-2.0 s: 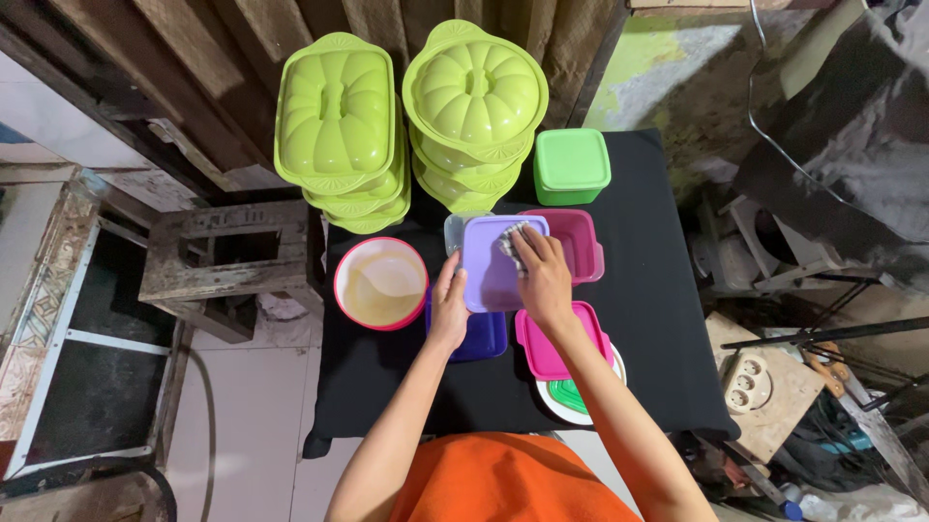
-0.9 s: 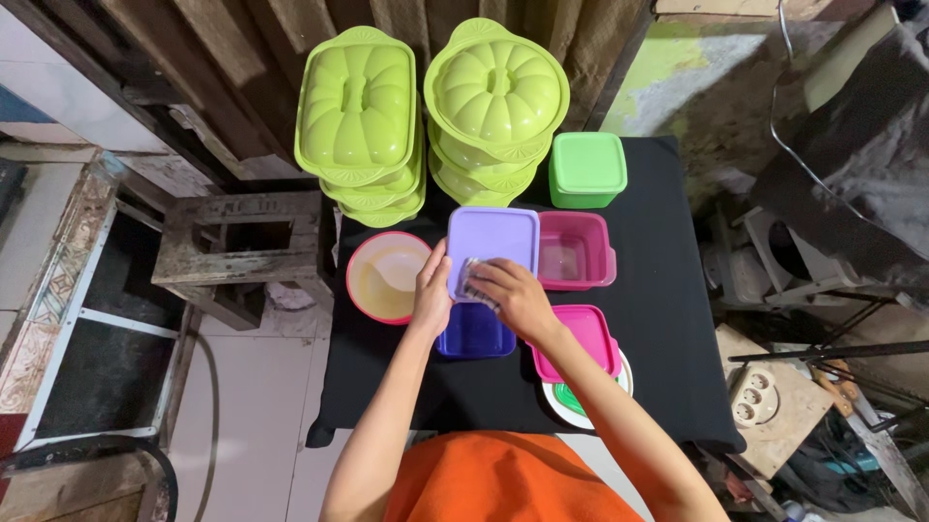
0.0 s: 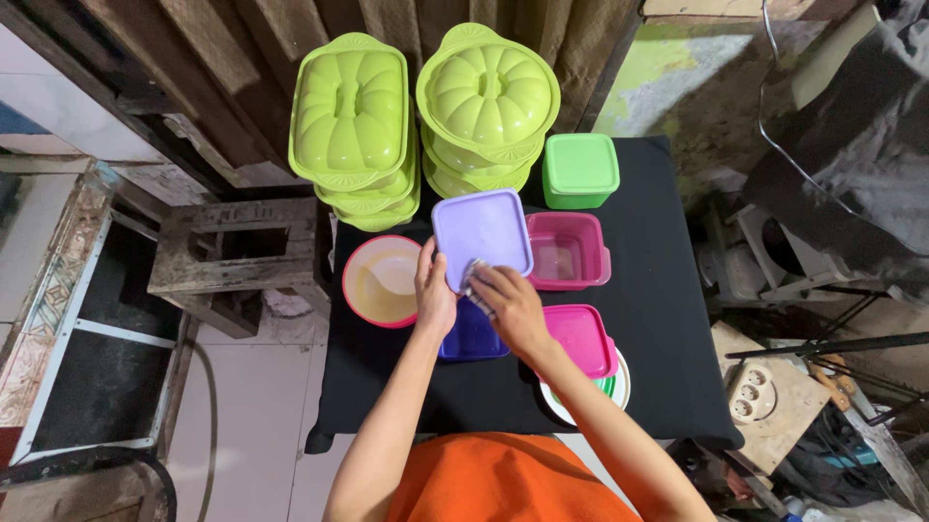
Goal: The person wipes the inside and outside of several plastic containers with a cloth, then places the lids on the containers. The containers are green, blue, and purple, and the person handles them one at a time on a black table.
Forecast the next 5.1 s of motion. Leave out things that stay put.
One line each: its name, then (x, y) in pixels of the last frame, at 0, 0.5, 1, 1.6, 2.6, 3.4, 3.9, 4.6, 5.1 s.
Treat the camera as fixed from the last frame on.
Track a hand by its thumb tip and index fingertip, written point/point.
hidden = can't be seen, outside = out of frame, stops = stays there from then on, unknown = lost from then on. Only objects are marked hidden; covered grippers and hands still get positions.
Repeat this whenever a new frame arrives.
lavender square lid: (482, 238) (472, 233) (476, 231) (470, 236) (482, 248) (501, 273) (495, 268) (519, 269) (557, 286)
checkered cloth: (476, 284) (511, 276) (497, 281) (530, 279) (523, 277) (508, 240) (518, 236) (580, 293) (595, 327)
left hand: (440, 253)/(441, 234) (429, 246)/(431, 229) (433, 243)/(435, 226) (424, 243)/(429, 223) (436, 251)/(440, 232) (466, 270)/(469, 251) (457, 267)/(459, 247) (476, 275)/(479, 257) (515, 285)/(520, 268)
right hand: (494, 309)/(473, 279) (525, 294)/(506, 266) (509, 307)/(490, 281) (545, 302)/(526, 270) (536, 295)/(520, 266) (522, 266)/(505, 229) (535, 263)/(516, 226) (594, 313)/(587, 282) (588, 347)/(600, 315)

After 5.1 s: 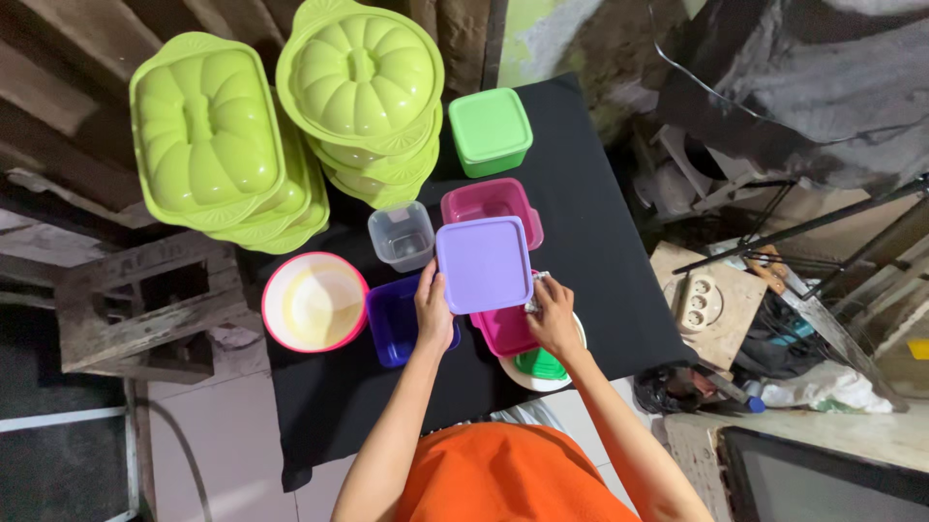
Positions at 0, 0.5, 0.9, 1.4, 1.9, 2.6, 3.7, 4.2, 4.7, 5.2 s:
lavender square lid: (483, 264) (485, 266) (444, 291) (411, 329) (418, 325) (429, 321) stops
checkered cloth: (537, 290) (538, 301) (539, 309) stops
left hand: (441, 274)/(443, 255) (442, 276)/(444, 258) (401, 305)/(397, 289) (374, 346)/(365, 329) (381, 339)/(373, 327) (404, 358)/(394, 336) (388, 296)/(391, 295) (389, 297)/(389, 294) (389, 298)/(389, 295) (422, 345)/(379, 326)
right hand: (531, 315)/(535, 280) (529, 269)/(530, 249) (481, 293)/(485, 264) (446, 325)/(447, 297) (452, 319)/(453, 294) (475, 339)/(466, 313) (459, 277)/(456, 276) (459, 276)/(455, 273) (458, 278)/(455, 269) (433, 281)/(434, 273)

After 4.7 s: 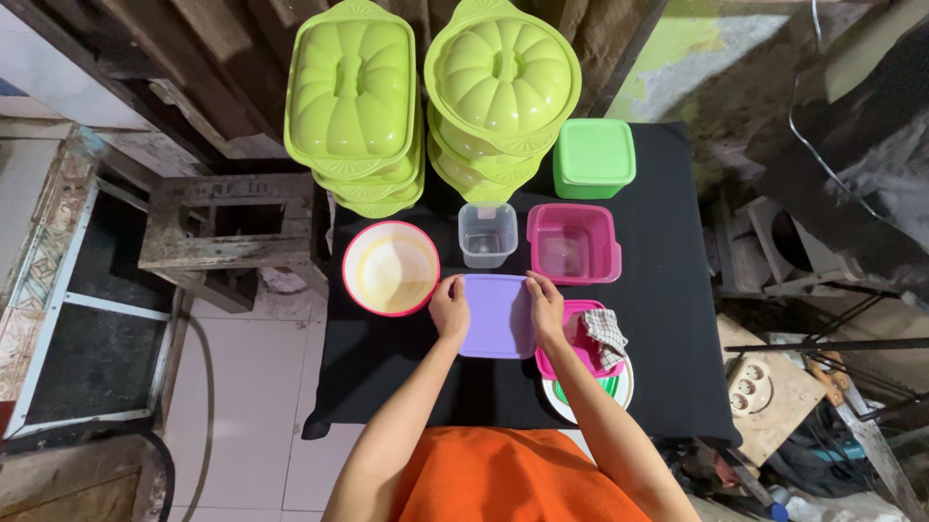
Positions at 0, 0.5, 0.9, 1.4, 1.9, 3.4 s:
lavender square lid: (495, 315) (495, 310) (486, 313) (485, 311) (483, 310) (574, 237)
left hand: (461, 278)/(460, 275) (481, 330)/(448, 300) (445, 320)/(434, 304) (445, 298)/(440, 282) (443, 294)/(440, 279) (528, 252)/(524, 234)
right hand: (530, 278)/(528, 270) (507, 274)/(509, 266) (521, 289)/(522, 286) (523, 294)/(519, 286) (523, 296)/(523, 291) (612, 263)/(621, 242)

